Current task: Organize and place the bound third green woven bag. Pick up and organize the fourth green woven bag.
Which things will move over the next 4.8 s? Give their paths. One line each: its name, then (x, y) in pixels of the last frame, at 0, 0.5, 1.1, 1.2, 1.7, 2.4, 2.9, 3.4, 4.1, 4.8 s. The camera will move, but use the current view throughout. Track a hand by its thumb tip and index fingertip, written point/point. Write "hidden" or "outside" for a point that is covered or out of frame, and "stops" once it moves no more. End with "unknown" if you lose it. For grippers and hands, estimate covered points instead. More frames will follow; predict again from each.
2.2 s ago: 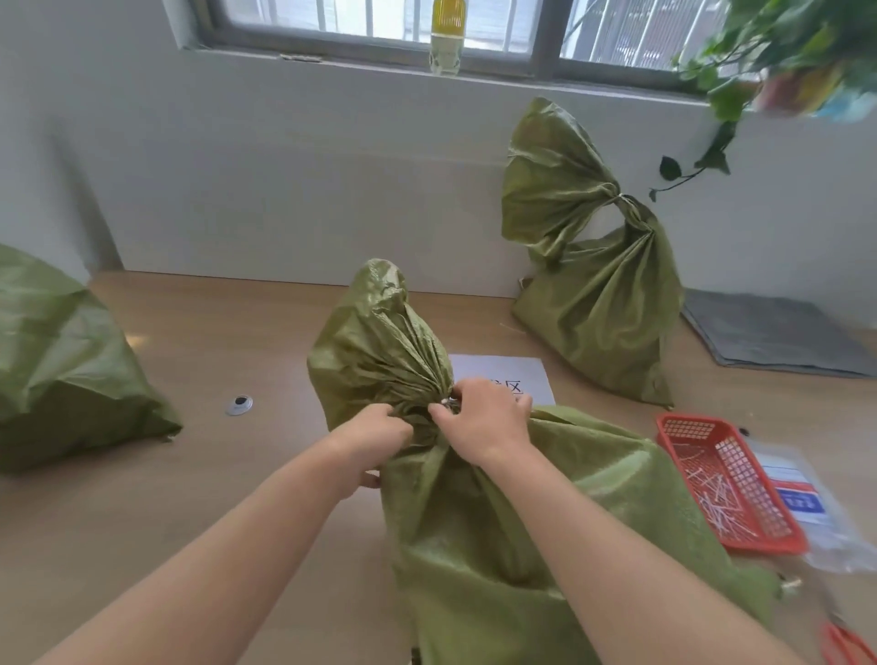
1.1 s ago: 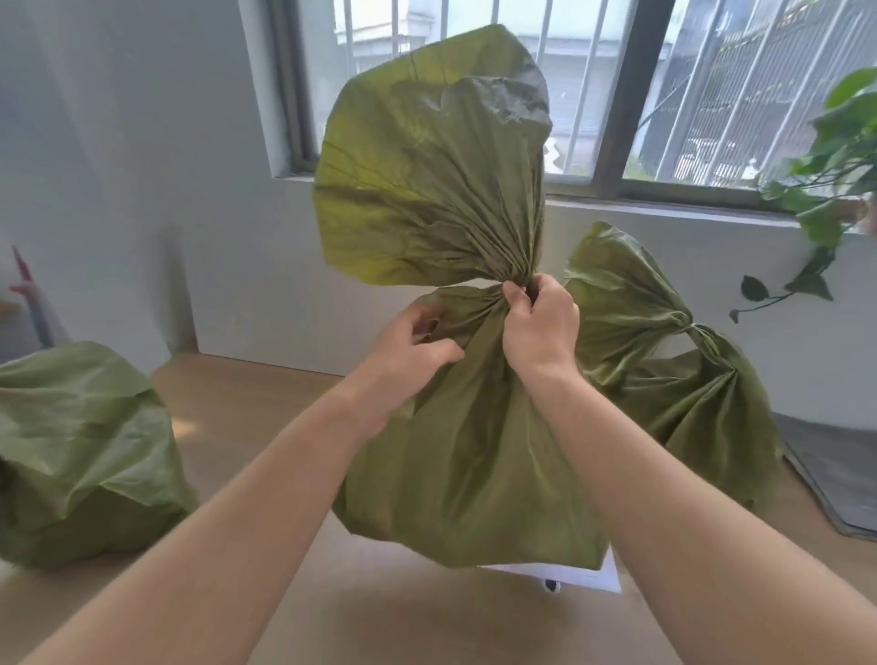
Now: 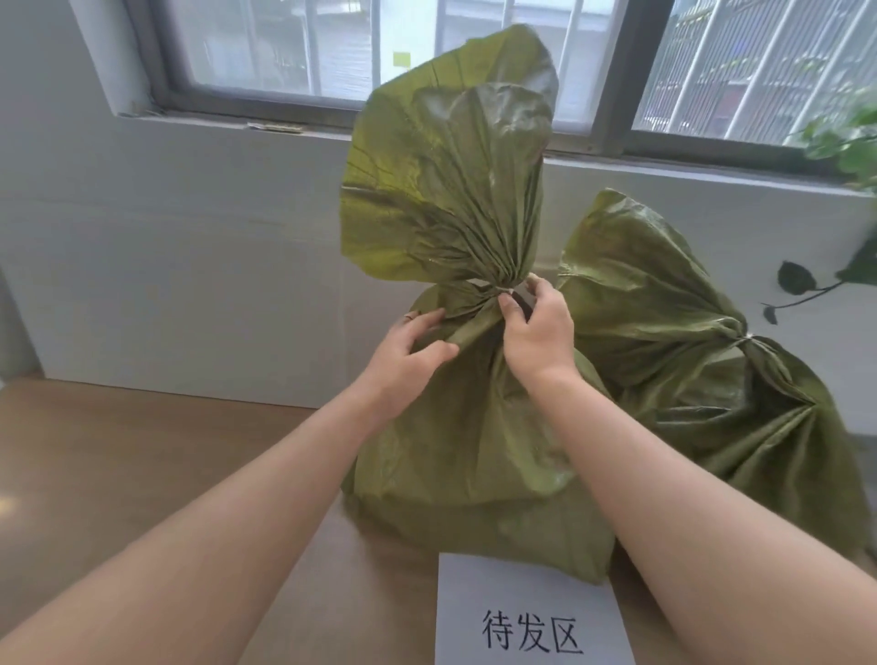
green woven bag: (480, 377) (452, 392) (461, 378) stops
left hand: (460, 341)/(450, 309) (419, 314)/(421, 287) outside/(98, 494) outside unknown
right hand: (503, 295)/(524, 281) (477, 284)/(498, 268) (238, 531)/(267, 454) outside/(139, 566) unknown

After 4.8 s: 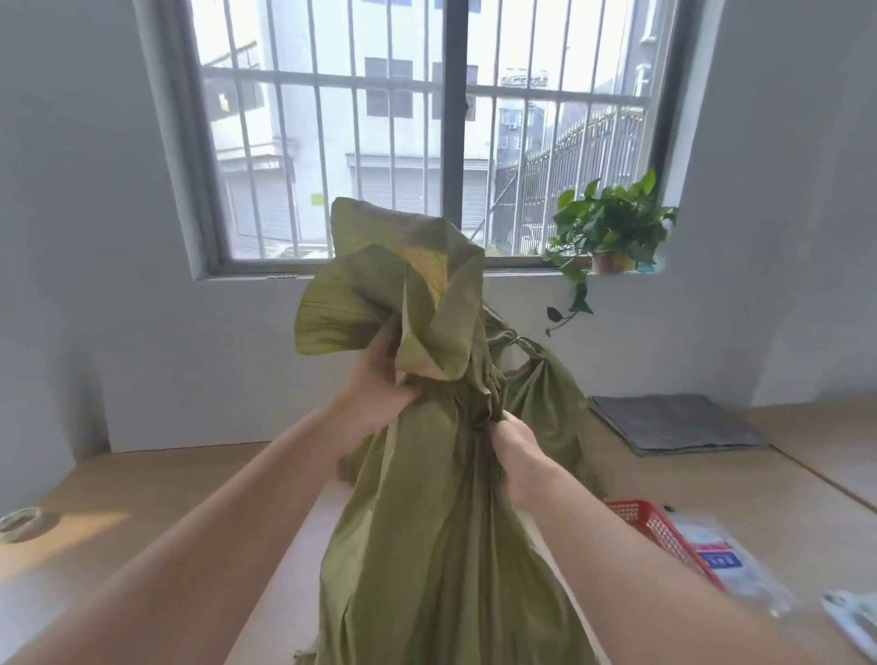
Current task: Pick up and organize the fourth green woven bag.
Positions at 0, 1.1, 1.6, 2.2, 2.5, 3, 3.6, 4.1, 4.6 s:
green woven bag: (438, 480) (436, 505) (439, 450) (431, 453) (423, 441) (432, 455) (429, 459) (423, 445) (437, 460)
left hand: (437, 384)/(422, 330) (451, 464)/(442, 448) (367, 404)/(356, 386) (302, 386)/(301, 383) (307, 356)/(317, 354) (312, 375)/(324, 383) (368, 380)/(351, 388) (374, 349)/(392, 369) (415, 374)/(421, 369)
right hand: (482, 427)/(464, 421) (491, 430)/(479, 403) (563, 361)/(548, 376) (590, 365)/(580, 360) (572, 331)/(557, 332) (574, 349)/(555, 367) (525, 353)/(529, 351) (487, 370)/(492, 368) (510, 356)/(493, 363)

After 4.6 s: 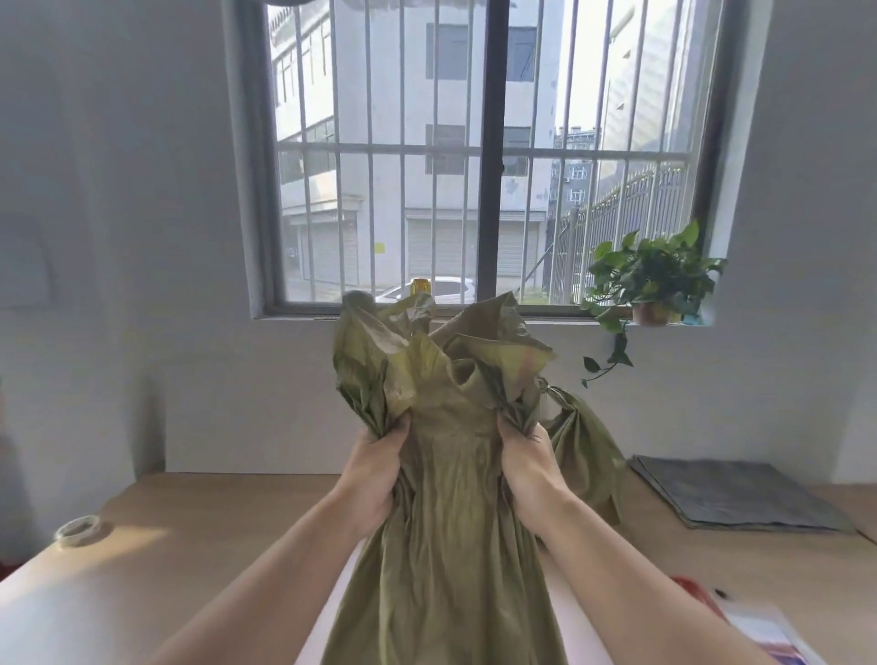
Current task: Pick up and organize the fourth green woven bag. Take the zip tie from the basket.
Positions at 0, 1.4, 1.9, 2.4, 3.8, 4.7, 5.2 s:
green woven bag: (449, 507) (452, 460) (453, 468) (449, 508) (446, 579) (474, 627) (583, 661)
left hand: (408, 413)/(417, 409) (495, 489)/(459, 444) (472, 486)/(471, 484) (462, 492)/(465, 491) (467, 533)/(451, 561) (514, 553)/(515, 570) (659, 614)/(644, 637)
right hand: (501, 401)/(483, 406) (419, 431)/(433, 425) (433, 395)/(436, 417) (428, 407)/(434, 417) (434, 434)/(447, 452) (512, 468)/(515, 468) (740, 601)/(719, 604)

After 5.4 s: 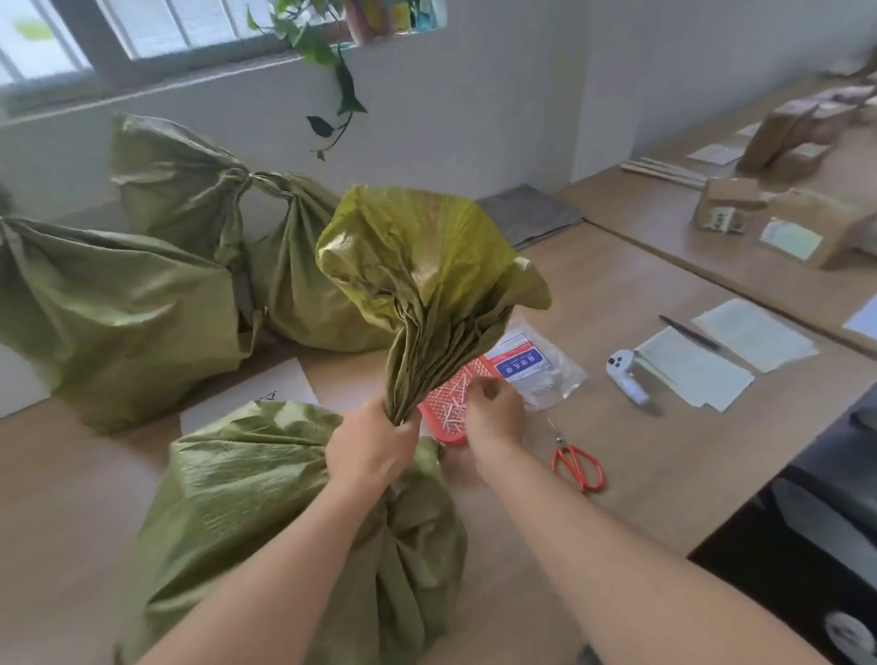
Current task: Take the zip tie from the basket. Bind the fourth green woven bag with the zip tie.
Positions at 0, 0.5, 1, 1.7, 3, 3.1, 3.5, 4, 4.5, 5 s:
green woven bag: (322, 494) (371, 463) (373, 451) (361, 455) (333, 493) (328, 489) (199, 536) outside outside outside
white zip tie: hidden hidden hidden hidden (539, 362) (509, 354) (204, 388) outside outside outside
left hand: (413, 404)/(399, 432) (445, 415)/(429, 411) (426, 399)/(413, 414) (410, 397)/(395, 416) (349, 405)/(348, 434) (334, 397)/(338, 428) (130, 410)/(143, 440) outside outside outside
right hand: (477, 382)/(467, 386) (541, 414)/(536, 417) (546, 399)/(539, 397) (554, 395)/(546, 395) (541, 367)/(551, 366) (519, 357)/(526, 361) (246, 364)/(261, 368) outside outside outside

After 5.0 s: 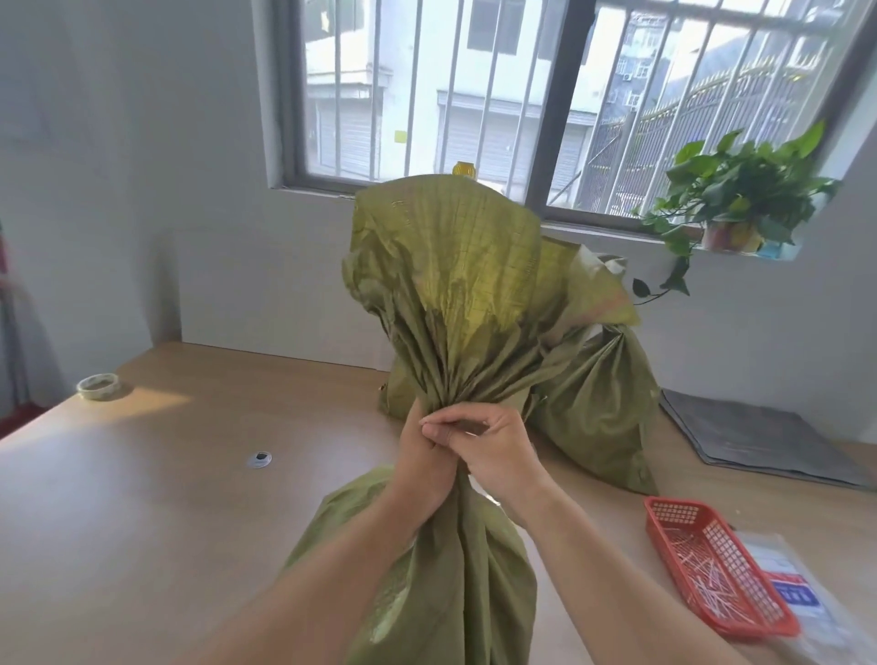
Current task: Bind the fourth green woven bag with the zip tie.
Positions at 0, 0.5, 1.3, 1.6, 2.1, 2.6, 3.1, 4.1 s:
green woven bag: (445, 514) (454, 512) (461, 495) (453, 495) (457, 498) (466, 501) (471, 501) (470, 513)
white zip tie: (445, 421) (462, 401) (471, 394) (464, 394) (464, 399) (470, 414) (480, 421) (485, 432)
left hand: (453, 429)/(462, 423) (456, 418)/(468, 411) (477, 408)/(474, 411) (466, 407)/(461, 410) (453, 405)/(455, 398) (466, 418)/(463, 415) (473, 422)/(477, 416) (477, 442)/(479, 429)
right hand: (423, 430)/(423, 422) (456, 411)/(458, 405) (467, 402)/(467, 397) (462, 402)/(464, 396) (468, 406)/(468, 401) (473, 416)/(470, 413) (481, 422)/(485, 430) (484, 434)/(488, 442)

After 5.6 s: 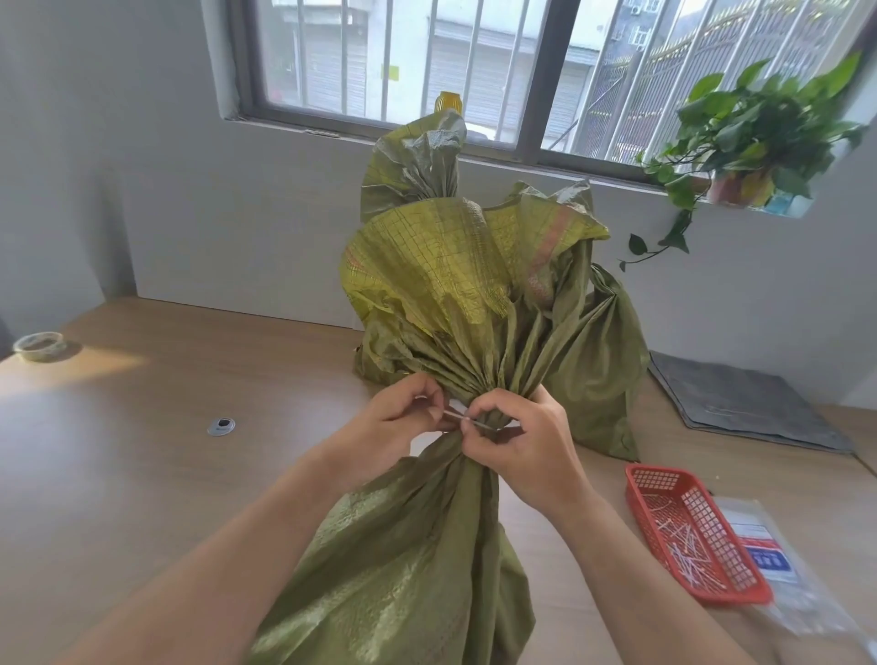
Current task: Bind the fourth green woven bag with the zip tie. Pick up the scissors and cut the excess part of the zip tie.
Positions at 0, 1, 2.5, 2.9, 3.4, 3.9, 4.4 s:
green woven bag: (432, 514) (436, 505) (432, 507) (417, 534) stops
left hand: (434, 412)/(438, 421) (439, 403)/(435, 420) (440, 379)/(435, 400) (440, 388)/(434, 387) (500, 417)/(503, 373) (767, 586)/(743, 531) outside/(865, 664)
right hand: (469, 432)/(468, 425) (478, 431)/(478, 423) (492, 379)/(547, 330) unknown

